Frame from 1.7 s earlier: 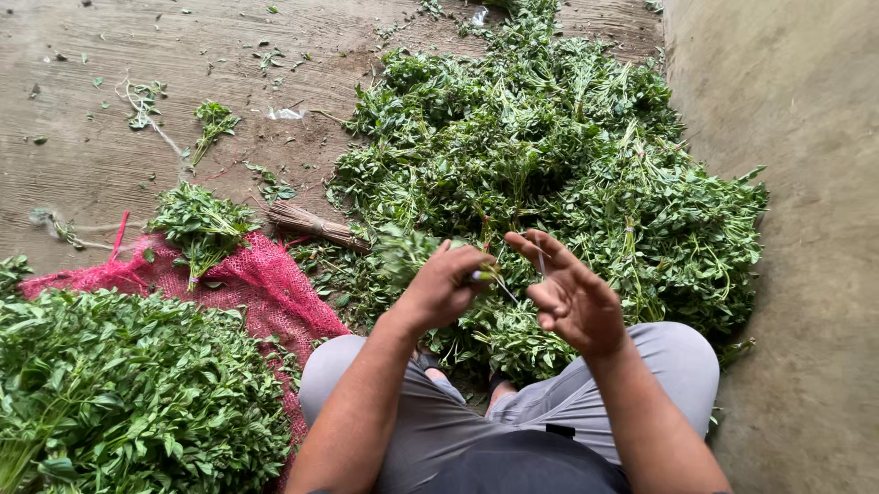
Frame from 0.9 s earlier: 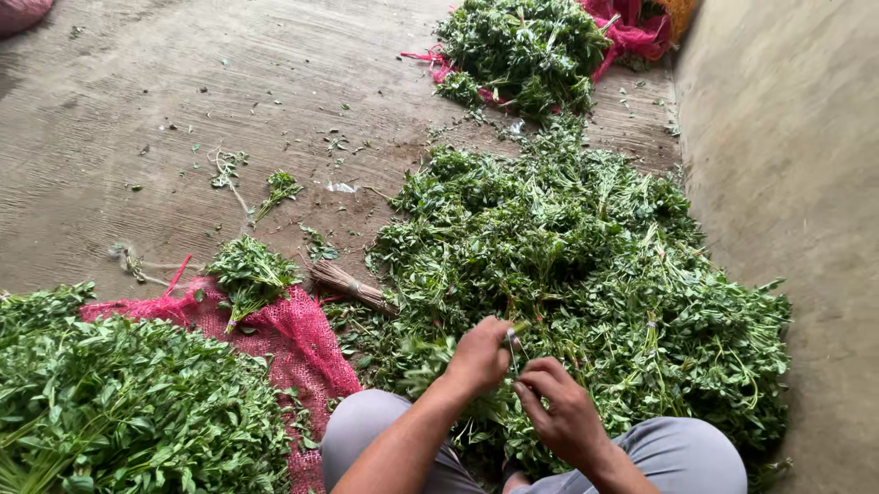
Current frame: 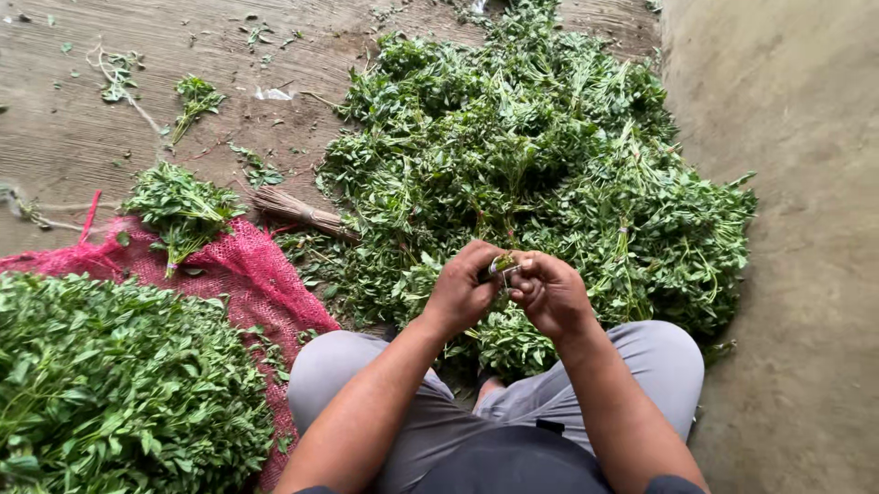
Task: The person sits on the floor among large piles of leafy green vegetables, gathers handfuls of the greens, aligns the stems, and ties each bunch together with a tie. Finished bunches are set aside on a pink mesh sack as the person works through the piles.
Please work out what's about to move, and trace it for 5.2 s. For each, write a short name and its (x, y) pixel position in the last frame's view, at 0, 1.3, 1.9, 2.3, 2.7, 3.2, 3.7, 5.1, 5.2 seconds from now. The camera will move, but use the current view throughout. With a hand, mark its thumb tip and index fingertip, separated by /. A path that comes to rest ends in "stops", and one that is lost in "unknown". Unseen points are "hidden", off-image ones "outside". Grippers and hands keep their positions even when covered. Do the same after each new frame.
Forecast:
small tied bunch of leafy greens: (481, 295) (216, 201) (211, 239) stops
leafy green bunch with purple band: hidden (646, 294) (702, 254) (633, 238) (514, 263) (434, 236) (418, 237) (396, 228) (390, 228)
left hand: (498, 278)/(507, 257) (306, 207)/(257, 182) (459, 235)/(453, 212) (482, 233)/(478, 213) (517, 244)/(515, 198) (408, 192)/(415, 169) (383, 184)/(387, 185) (340, 182)/(332, 186) (334, 183)/(317, 198)
right hand: (530, 261)/(520, 259) (640, 253)/(643, 250) (756, 236)/(748, 229) (673, 228)/(670, 223) (505, 223)/(505, 194) (519, 250)/(501, 248) (496, 334)/(501, 337) (440, 283)/(446, 281) (443, 322)/(448, 317)

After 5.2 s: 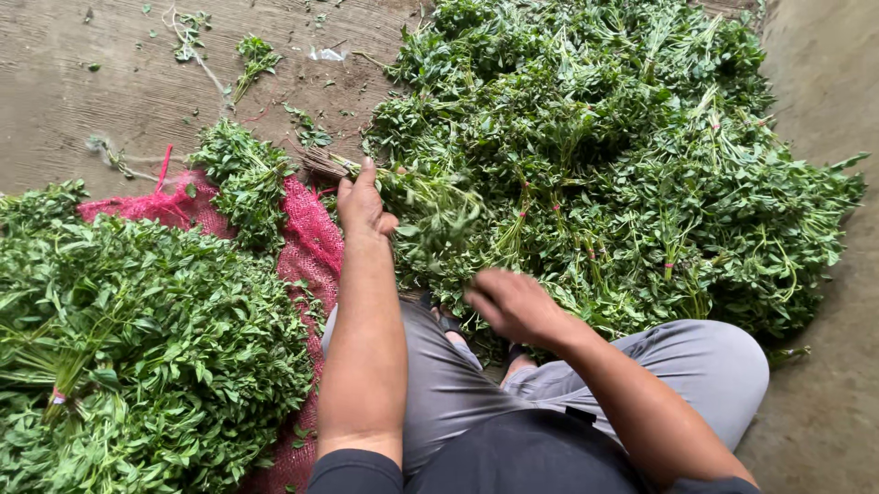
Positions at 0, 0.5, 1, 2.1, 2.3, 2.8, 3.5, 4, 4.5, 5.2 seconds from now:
leafy green bunch with purple band: (426, 200) (434, 203) (435, 199) (434, 198) (415, 189) (429, 201) (419, 190) (430, 205) (432, 205) (467, 228)
left hand: (370, 151)/(355, 166) (379, 149)/(369, 164) (382, 146)/(370, 164) (378, 148)/(364, 163) (368, 146)/(351, 168) (373, 150)/(356, 168) (362, 147)/(354, 159) (386, 147)/(377, 159) (391, 150)/(385, 157) (456, 198)/(458, 180)
right hand: (471, 300)/(477, 296) (480, 248)/(487, 249) (465, 260)/(476, 259) (469, 255)/(478, 250) (470, 299)/(475, 295) (469, 284)/(482, 286) (481, 312)/(490, 306) (457, 262)/(483, 255) (467, 325)/(469, 309) (563, 255)/(569, 243)

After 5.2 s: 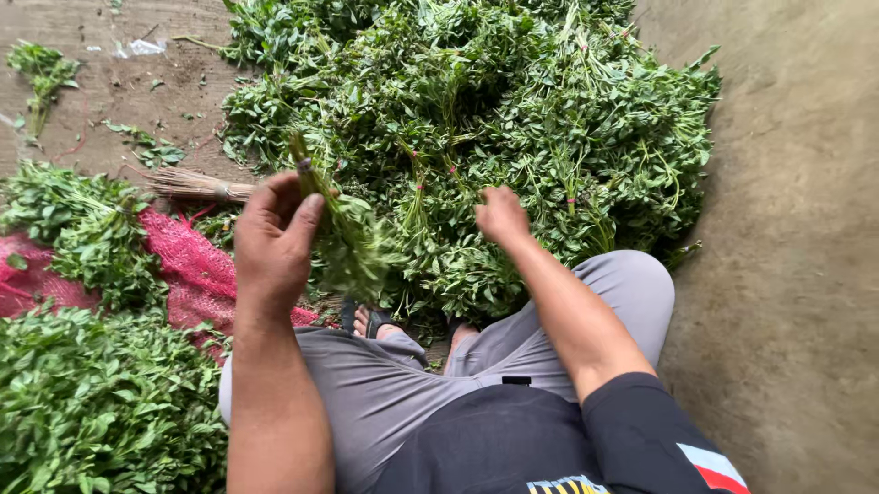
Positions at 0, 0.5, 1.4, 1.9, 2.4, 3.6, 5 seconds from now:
leafy green bunch with purple band: (343, 231) (360, 208) (313, 200) (287, 211) (413, 240) (332, 203) (361, 234)
leafy green bunch with red band: (505, 247) (510, 256) (590, 105) (528, 165) (438, 233) (337, 200) (363, 237)
left hand: (319, 201)/(316, 179) (332, 176)/(326, 163) (289, 147)/(281, 131) (271, 154)/(267, 140) (416, 192)/(422, 168) (268, 145)/(275, 135) (374, 189)/(371, 168)
right hand: (469, 214)/(472, 199) (502, 235)/(500, 221) (652, 146)/(652, 156) (602, 141)/(597, 141) (421, 181)/(447, 178) (423, 202)/(424, 183) (402, 182)/(403, 171)

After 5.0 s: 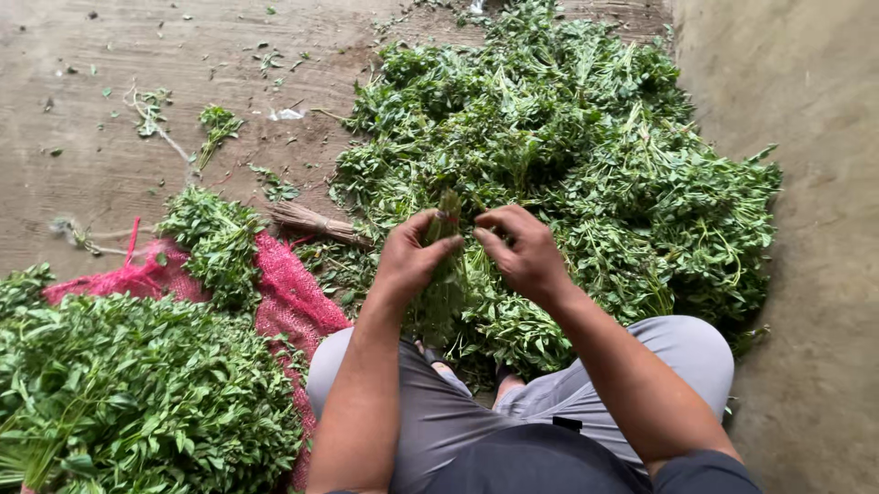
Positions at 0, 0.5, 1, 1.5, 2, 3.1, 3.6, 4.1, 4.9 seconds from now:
leafy green bunch with purple band: (439, 274) (447, 277) (449, 281) (466, 295) (463, 277) (493, 268) (425, 254) (479, 235) (229, 212)
leafy green bunch with red band: (444, 274) (449, 277) (456, 280) (470, 292) (463, 276) (492, 270) (419, 256) (462, 239) (252, 194)
left hand: (457, 239)/(457, 223) (468, 249)/(469, 231) (472, 256)/(474, 245) (469, 241)/(476, 236) (481, 254)/(485, 241) (503, 249)/(508, 237) (491, 257)/(503, 232) (459, 212)/(450, 200) (289, 179)/(252, 164)
right hand: (482, 236)/(483, 227) (477, 235)/(484, 235) (507, 228)/(503, 233) (523, 239)/(523, 250) (554, 212)/(531, 213) (528, 232)/(526, 239) (520, 227)/(516, 233) (516, 244)/(519, 220) (585, 256)/(587, 248)

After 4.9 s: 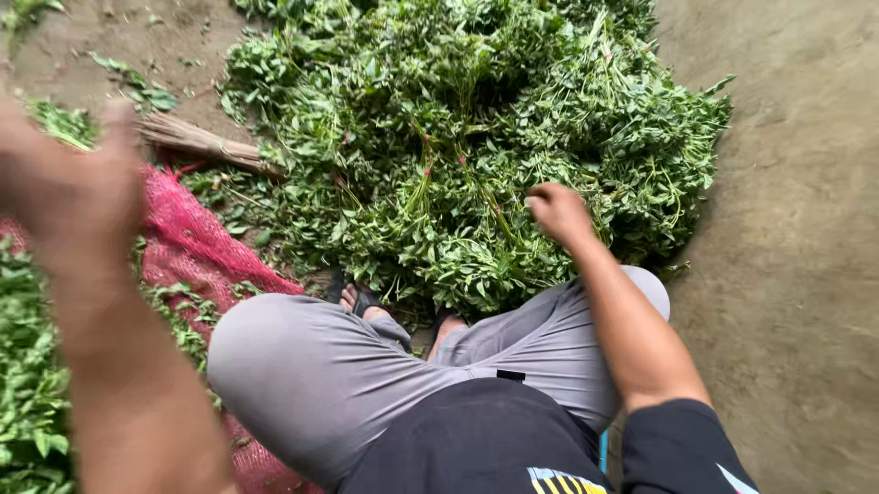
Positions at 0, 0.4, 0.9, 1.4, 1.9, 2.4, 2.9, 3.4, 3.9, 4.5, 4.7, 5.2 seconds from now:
leafy green bunch with purple band: (62, 134) (43, 151) stops
long-stemmed bunch of leafy greens: (505, 231) (505, 231) (634, 179) (569, 188) (268, 153) (255, 146) (328, 193) (397, 236) (388, 206) (398, 235) (400, 248) (359, 193)
thick bunch of leafy greens: hidden hidden hidden hidden (435, 186) (538, 152) (493, 189) (489, 190) (470, 186) (440, 230) (433, 244) (376, 188)
left hand: (126, 110)/(52, 81) (359, 165)/(344, 132) (366, 158)/(357, 133) (411, 171)/(403, 137) (189, 96)/(192, 74) (151, 104)/(158, 87) (330, 141)/(322, 108) (430, 179)/(442, 153) (427, 170)/(420, 165) (408, 177)/(416, 156) (411, 183)/(423, 160) (292, 125)/(308, 120)
right hand: (530, 201)/(532, 192) (514, 226)/(518, 218) (751, 147)/(744, 142) (602, 134)/(608, 134) (413, 188)/(410, 151) (544, 128)/(535, 119) (506, 178)/(500, 144) (490, 148)/(492, 117) (464, 151)/(473, 133) (419, 192)/(427, 157) (419, 196)/(424, 162) (480, 142)/(477, 117)

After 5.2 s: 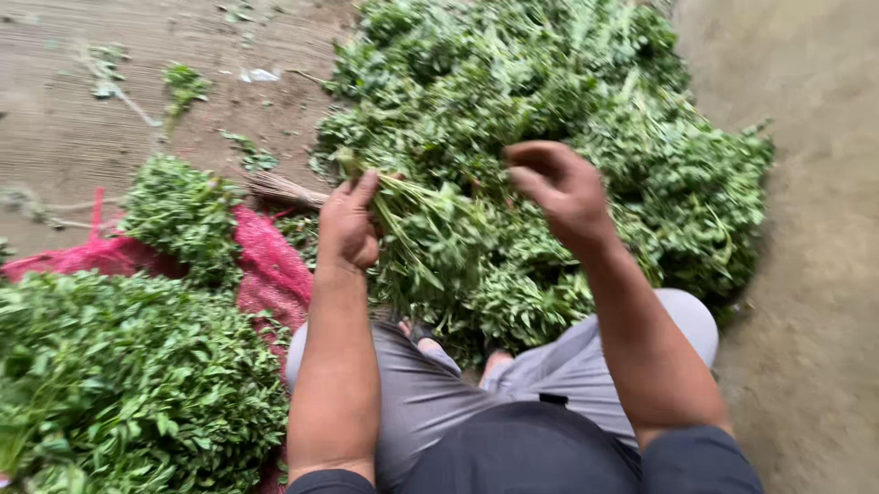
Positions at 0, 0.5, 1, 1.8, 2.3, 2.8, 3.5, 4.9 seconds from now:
long-stemmed bunch of leafy greens: (419, 226) (382, 204) (383, 209) (379, 200) (382, 197) (360, 197) (361, 198) (355, 190)
thick bunch of leafy greens: (433, 222) (393, 197) (394, 202) (388, 195) (391, 192) (371, 191) (371, 194) (365, 186)
left hand: (370, 173)/(381, 170) (310, 158)/(332, 154) (316, 158)/(326, 157) (299, 159)/(310, 160) (310, 154)/(319, 149) (280, 155)/(303, 147) (277, 155)/(305, 150) (272, 161)/(285, 166)
right hand: (520, 179)/(517, 160) (477, 231)/(469, 219) (459, 271)/(467, 266) (435, 279)/(436, 275) (436, 222)/(439, 218) (458, 298)/(454, 295) (475, 298)/(466, 288) (422, 266)/(424, 260)

